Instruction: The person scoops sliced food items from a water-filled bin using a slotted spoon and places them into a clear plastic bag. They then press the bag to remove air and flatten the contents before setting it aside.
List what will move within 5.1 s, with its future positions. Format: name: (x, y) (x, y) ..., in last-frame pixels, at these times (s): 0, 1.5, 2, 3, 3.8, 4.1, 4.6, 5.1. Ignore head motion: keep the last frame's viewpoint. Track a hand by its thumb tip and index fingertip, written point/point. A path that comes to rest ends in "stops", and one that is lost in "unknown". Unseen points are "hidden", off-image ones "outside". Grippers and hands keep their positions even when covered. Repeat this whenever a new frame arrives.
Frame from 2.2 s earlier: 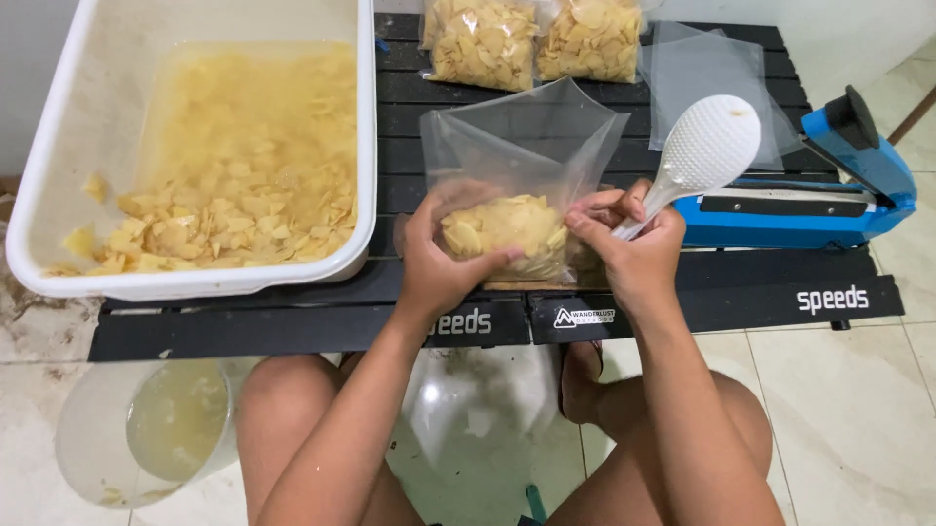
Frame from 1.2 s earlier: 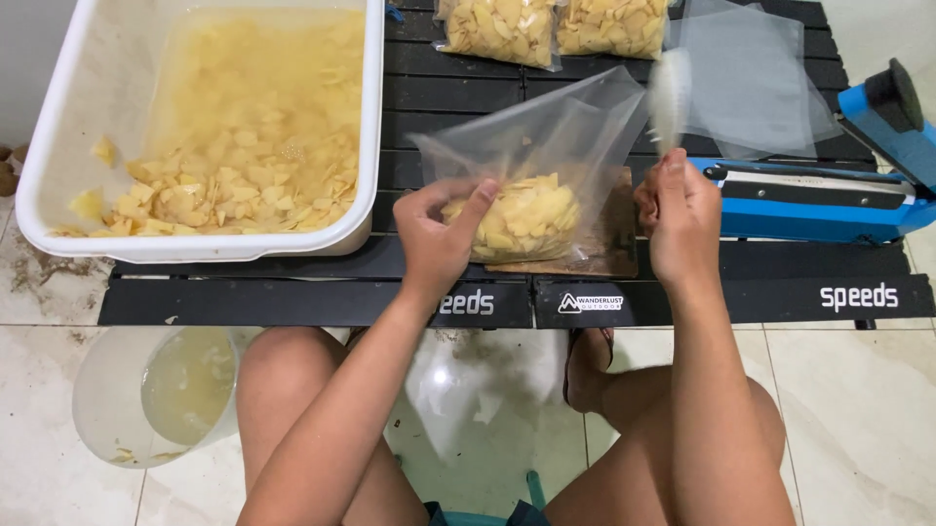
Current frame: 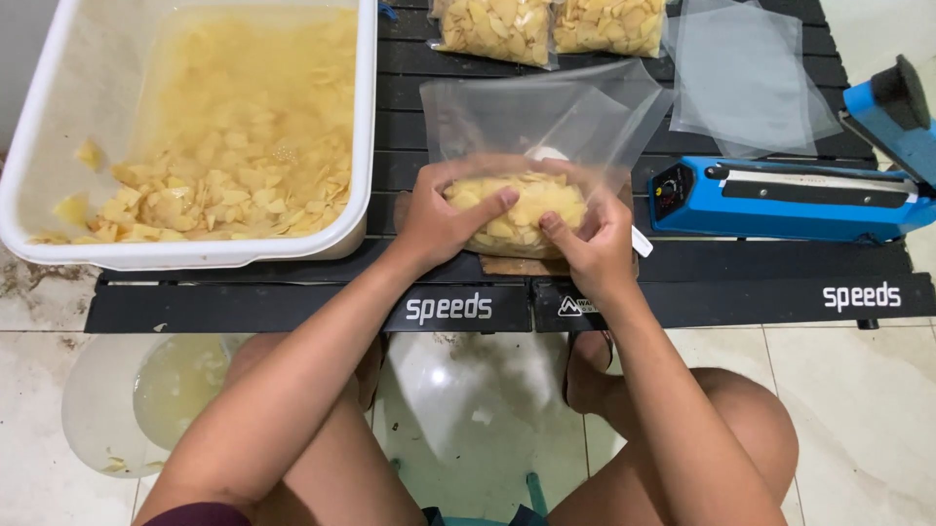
clear plastic bag of yellow slices: (524, 190) (522, 195) (518, 195) (518, 194) (523, 203) (512, 208) (509, 211) (529, 220)
left hand: (520, 187)/(514, 169) (497, 156)/(521, 172) (487, 156)/(509, 179) (475, 180)/(485, 173) (485, 179)/(490, 182) (489, 165)/(492, 171) (480, 172)/(437, 222) (500, 162)/(525, 184)
right hand: (536, 214)/(550, 161) (546, 148)/(522, 159) (543, 156)/(524, 159) (566, 180)/(564, 164) (565, 179)/(539, 189) (536, 200)/(528, 187) (548, 196)/(532, 219) (565, 167)/(549, 188)

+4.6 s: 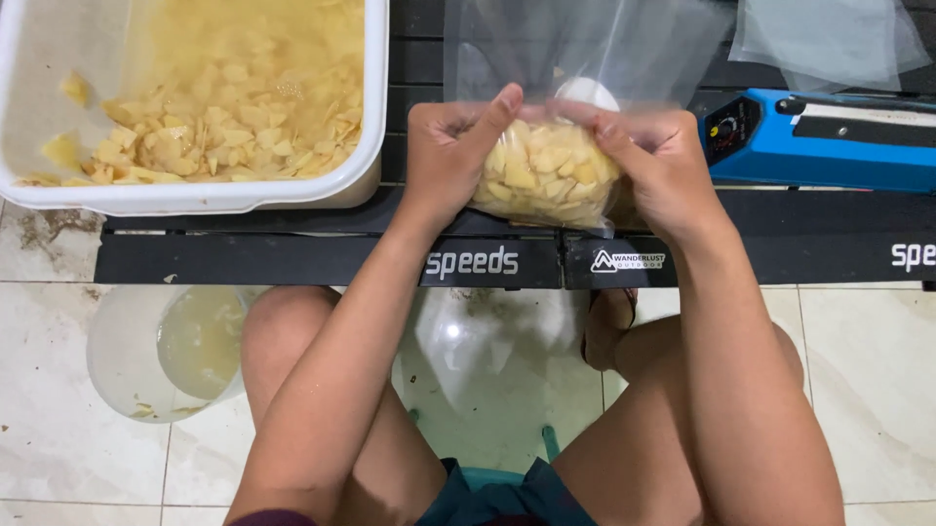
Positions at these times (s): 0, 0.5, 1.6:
clear plastic bag of yellow slices: (547, 146) (568, 158) (582, 104)
left hand: (515, 97)/(462, 160) (540, 83)/(565, 115) (488, 57)/(535, 65)
right hand: (596, 126)/(572, 158) (617, 92)/(593, 120) (591, 8)/(584, 25)

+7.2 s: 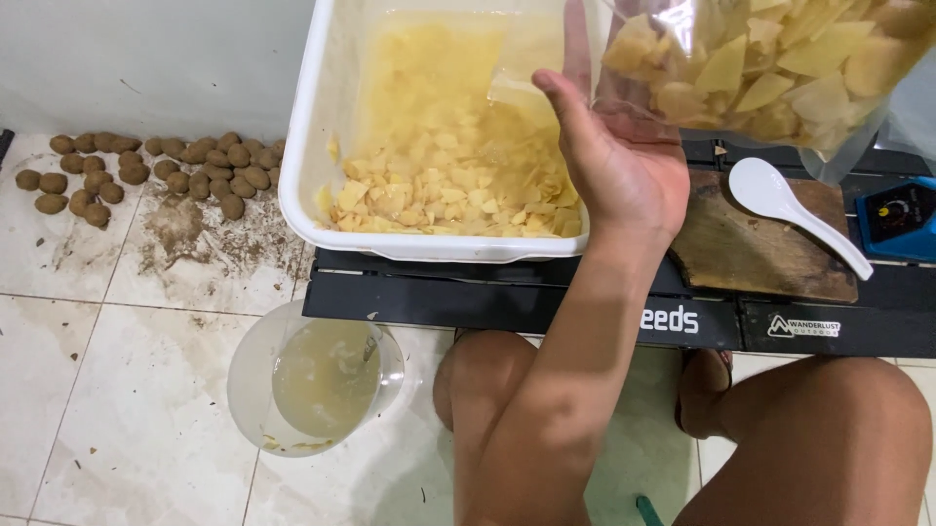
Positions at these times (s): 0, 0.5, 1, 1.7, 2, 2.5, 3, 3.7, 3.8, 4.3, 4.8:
clear plastic bag of yellow slices: (753, 70) (752, 72) (742, 95) (812, 198) (799, 196) (791, 208) (787, 207) (783, 212) (785, 214) (790, 214) (800, 210)
left hand: (534, 84)/(600, 12) (597, 84)/(670, 38) (568, 62)/(605, 139) (813, 127)/(818, 172) (749, 145)/(766, 138) (760, 164)/(756, 184) (796, 189)/(762, 174) (754, 170)/(753, 174) (756, 174)/(754, 185) (760, 189)/(756, 185) (759, 167)/(758, 185)

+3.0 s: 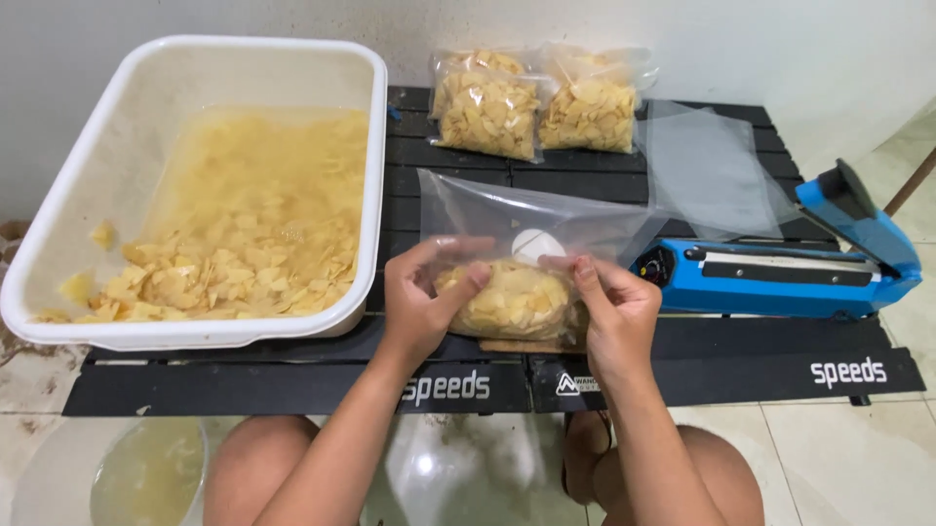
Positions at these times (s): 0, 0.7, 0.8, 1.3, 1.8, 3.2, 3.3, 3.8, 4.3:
clear plastic bag of yellow slices: (515, 281) (516, 285) (516, 287) (528, 286) (524, 283) (523, 291) (525, 293) (533, 257) (534, 319)
left hand: (504, 266)/(488, 252) (471, 249)/(488, 251) (468, 254)/(485, 262) (490, 265)/(497, 261) (483, 246)/(492, 262) (457, 245)/(489, 268) (458, 247)/(491, 272) (491, 224)/(519, 240) (467, 315)/(484, 303)
right hand: (575, 252)/(563, 253) (574, 268)/(546, 256) (579, 269)/(549, 257) (558, 278)/(548, 259) (578, 257)/(558, 254) (599, 259)/(568, 266) (600, 257)/(568, 269) (598, 240)/(582, 245) (597, 344)/(574, 340)

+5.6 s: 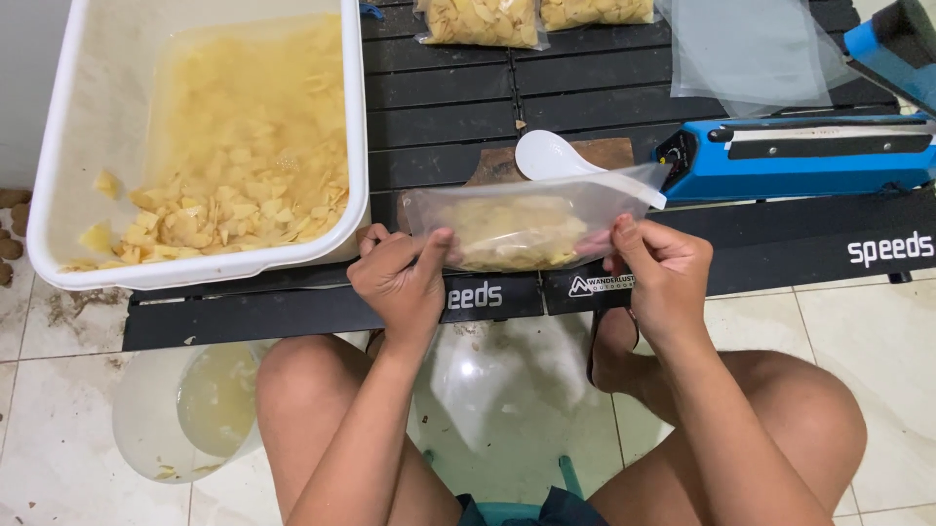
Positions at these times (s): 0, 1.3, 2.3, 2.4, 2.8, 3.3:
clear plastic bag of yellow slices: (519, 228) (518, 234) (516, 233) (514, 231) (508, 232) (481, 208)
left hand: (452, 218)/(455, 252) (446, 231)/(456, 254) (451, 230)/(455, 251) (450, 230)/(456, 248) (444, 219)/(448, 238) (394, 213)/(403, 229)
right hand: (615, 208)/(592, 239) (592, 222)/(579, 245) (518, 286)/(530, 231) (492, 305)/(506, 225) (497, 245)/(498, 210) (496, 243)/(491, 180)

